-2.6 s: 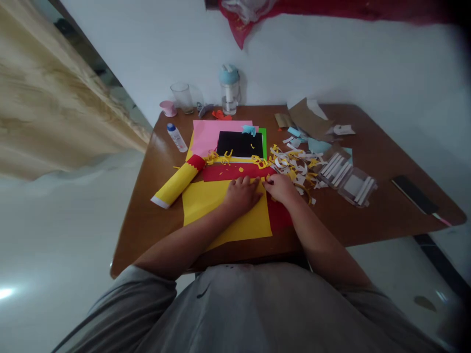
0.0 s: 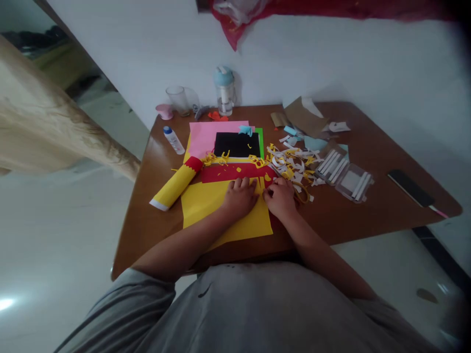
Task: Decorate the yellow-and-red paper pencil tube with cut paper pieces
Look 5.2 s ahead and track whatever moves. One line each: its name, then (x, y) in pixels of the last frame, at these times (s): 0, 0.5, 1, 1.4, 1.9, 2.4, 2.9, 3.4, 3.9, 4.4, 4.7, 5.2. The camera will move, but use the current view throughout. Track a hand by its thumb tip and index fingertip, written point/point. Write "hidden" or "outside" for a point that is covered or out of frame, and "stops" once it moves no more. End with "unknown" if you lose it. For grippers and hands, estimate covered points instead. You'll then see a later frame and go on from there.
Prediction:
narrow yellow paper strip: (262, 184) (263, 186) (263, 187) (263, 187) (264, 189) (264, 190) (267, 191) (266, 193) (266, 193) (266, 193) (267, 195) (269, 196)
left hand: (256, 195)/(255, 181) (261, 202)/(257, 182) (261, 201)/(255, 181) (260, 201)/(254, 181) (260, 202)/(255, 181) (259, 203)/(254, 181) (260, 204)/(255, 181) (262, 209)/(254, 181) (260, 206)/(253, 181) (262, 209)/(254, 181) (263, 211)/(254, 181) (264, 214)/(254, 180)
right hand: (266, 190)/(266, 195) (266, 192)/(266, 198) (266, 194)/(266, 199) (266, 194)/(266, 199) (267, 197)/(267, 202) (268, 197)/(267, 202) (267, 200)/(268, 206) (267, 203)/(268, 208) (268, 203)/(268, 207) (267, 203)/(270, 210) (269, 206)/(270, 212) (268, 210)/(271, 215)

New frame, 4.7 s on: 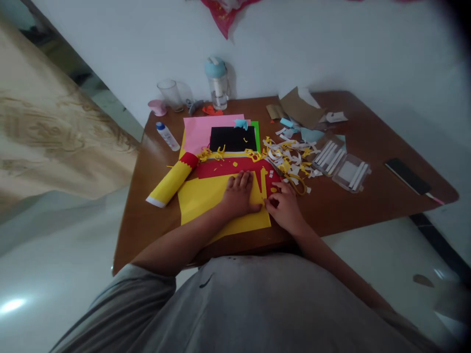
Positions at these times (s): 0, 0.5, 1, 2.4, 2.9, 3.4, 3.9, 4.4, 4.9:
left hand: (260, 204)/(251, 175) (261, 207)/(251, 175) (261, 208)/(251, 174) (262, 211)/(253, 178) (263, 214)/(253, 177) (263, 214)/(253, 177) (262, 210)/(254, 179) (262, 211)/(253, 179) (264, 213)/(253, 179)
right hand: (266, 200)/(267, 205) (266, 203)/(268, 208) (267, 204)/(268, 208) (269, 210)/(270, 213) (269, 210)/(269, 213) (270, 209)/(270, 212) (268, 206)/(269, 210) (268, 207)/(268, 211) (268, 211)/(269, 214)

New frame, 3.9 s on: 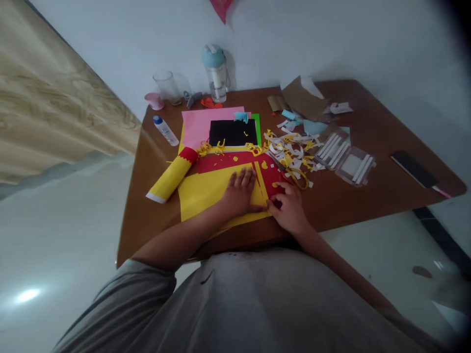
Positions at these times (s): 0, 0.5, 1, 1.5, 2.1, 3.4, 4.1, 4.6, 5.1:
yellow-and-red paper pencil tube: (172, 175) (172, 175) (172, 175) (172, 175) (172, 175) (172, 175) (178, 171) (180, 167) (254, 154)
yellow paper sheet: (214, 196) (215, 195) (214, 195) (215, 195) (215, 194) (216, 195) (216, 209) stops
narrow yellow paper strip: (262, 186) (267, 185) (264, 186) (263, 186) (264, 185) (268, 188) (261, 180) (243, 191) (268, 183)
left hand: (263, 205)/(254, 174) (263, 206)/(254, 174) (265, 208)/(254, 174) (264, 208)/(254, 174) (264, 207)/(253, 173) (265, 214)/(253, 173) (185, 182)/(165, 167) (181, 185)/(166, 177) (244, 173)/(231, 157)
right hand: (269, 201)/(270, 205) (269, 201)/(269, 205) (269, 205)/(270, 209) (270, 205)/(271, 209) (270, 205)/(270, 210) (272, 210)/(275, 214) (267, 193)/(266, 192) (268, 194)/(270, 188) (259, 155)/(250, 148)

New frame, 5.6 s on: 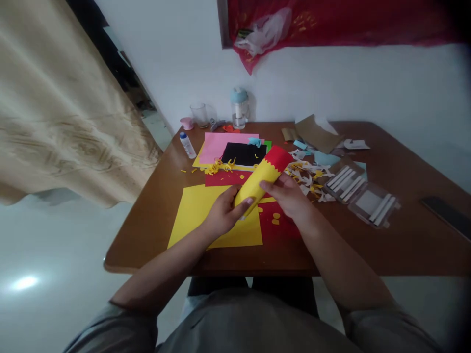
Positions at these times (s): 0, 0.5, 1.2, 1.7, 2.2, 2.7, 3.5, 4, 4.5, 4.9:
yellow-and-red paper pencil tube: (261, 181) (259, 179) (255, 181) (226, 177) (229, 169) (228, 167) (230, 169) (233, 171) (234, 173) (235, 175)
white tape backing strip: hidden hidden (243, 224) (240, 206) (240, 208) (238, 209) (238, 211) stops
left hand: (253, 199)/(247, 197) (255, 199)/(245, 196) (252, 197)/(248, 198) (234, 179)/(237, 186) (237, 191)/(238, 185) (238, 189)/(234, 180) (241, 191)/(236, 181) (242, 191)/(239, 183) (243, 192)/(240, 181) (241, 191)/(240, 186)
right hand: (258, 187)/(261, 174) (249, 196)/(252, 182) (248, 191)/(253, 182) (240, 214)/(240, 191) (247, 210)/(238, 203) (244, 207)/(242, 207) (244, 211)/(247, 209) (249, 209)/(250, 213) stops

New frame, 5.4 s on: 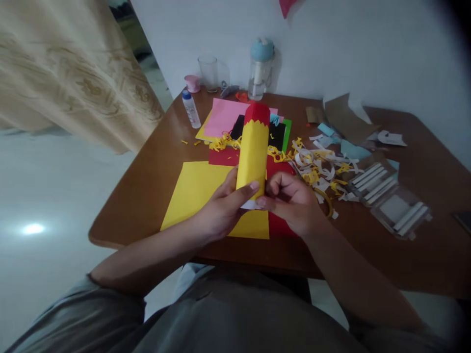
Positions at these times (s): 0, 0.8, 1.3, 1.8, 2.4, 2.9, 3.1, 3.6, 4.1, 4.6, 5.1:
yellow-and-red paper pencil tube: (253, 155) (250, 152) (247, 151) (245, 150) (246, 152) (251, 155) (252, 156) (244, 155) (236, 154) (228, 153) (233, 154)
white tape backing strip: (249, 205) (246, 201) (246, 200) (246, 199) (247, 200) (248, 203) (250, 204) (246, 207) (281, 192) (323, 183) (270, 158)
left hand: (265, 182)/(257, 173) (258, 176)/(254, 166) (258, 175)/(252, 166) (257, 176)/(248, 164) (258, 177)/(249, 166) (261, 181)/(253, 165) (263, 185)/(254, 171) (250, 180)/(249, 176) unknown
right hand: (254, 205)/(276, 197) (256, 205)/(260, 207) (256, 203)/(259, 204) (256, 200)/(257, 201) (258, 204)/(261, 203) (260, 203)/(262, 208) (264, 203)/(263, 209) (265, 206)/(264, 213) (293, 188)/(296, 190) (320, 161)/(320, 169) (273, 193)/(269, 190)

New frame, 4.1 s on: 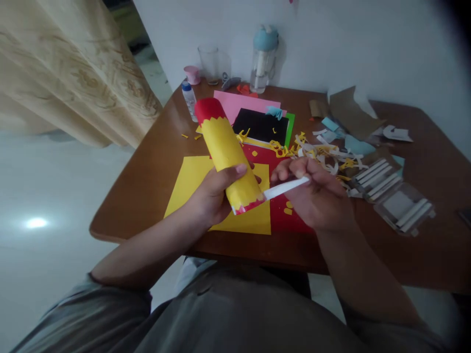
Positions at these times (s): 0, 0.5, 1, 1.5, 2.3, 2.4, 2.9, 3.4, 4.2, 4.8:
yellow-and-red paper pencil tube: (239, 147) (231, 146) (236, 148) (237, 147) (214, 132) (212, 130) (214, 129) (209, 130) stops
white tape backing strip: (286, 187) (329, 178) (274, 152) stops
right hand: (298, 182)/(301, 185) (327, 155)/(326, 163) (277, 188)/(273, 185) (262, 207)/(260, 207) (259, 194)/(257, 193) (259, 195)/(258, 193) (258, 198)/(269, 193) (270, 201)/(271, 201) (272, 195)/(260, 192) (270, 204)/(253, 200)

